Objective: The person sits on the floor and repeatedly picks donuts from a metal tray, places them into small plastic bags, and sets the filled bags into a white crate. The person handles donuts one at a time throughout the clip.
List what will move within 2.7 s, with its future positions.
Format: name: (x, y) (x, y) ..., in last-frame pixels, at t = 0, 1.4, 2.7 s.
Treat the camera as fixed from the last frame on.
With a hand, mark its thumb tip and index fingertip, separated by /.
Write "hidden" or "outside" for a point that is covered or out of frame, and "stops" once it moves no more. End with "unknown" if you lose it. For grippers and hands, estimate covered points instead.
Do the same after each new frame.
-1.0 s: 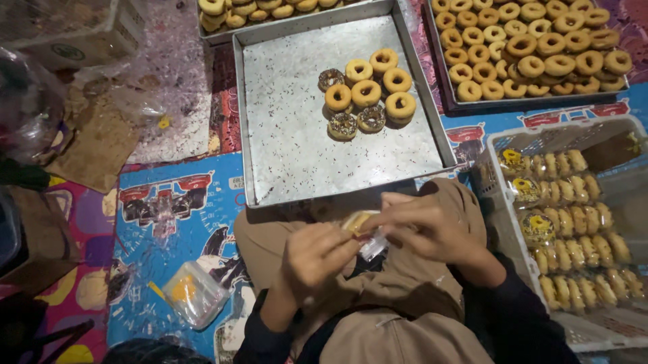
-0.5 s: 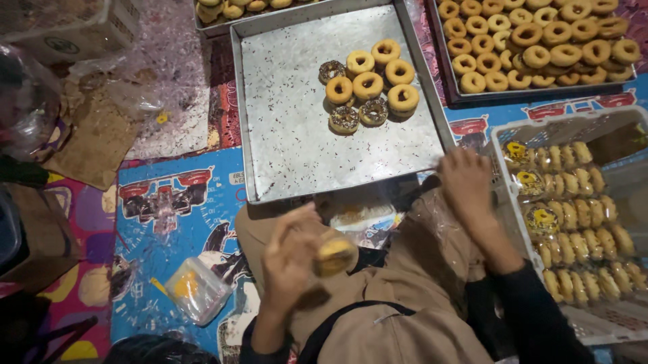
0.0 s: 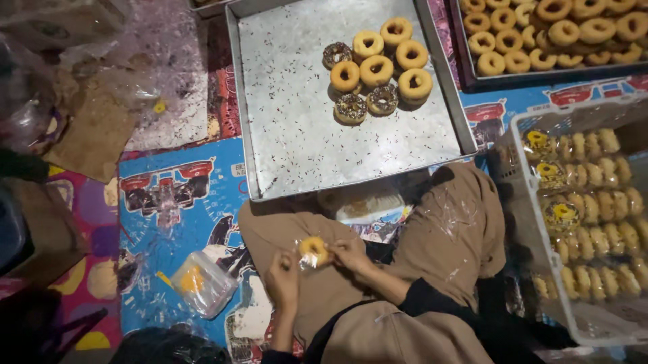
donut in a small clear plastic bag: (314, 251) hidden (385, 221)
left hand: (294, 249)/(290, 257) (355, 199)/(342, 177) (383, 201)/(376, 196)
right hand: (328, 240)/(331, 248) (368, 202)/(389, 178) (396, 208)/(388, 201)

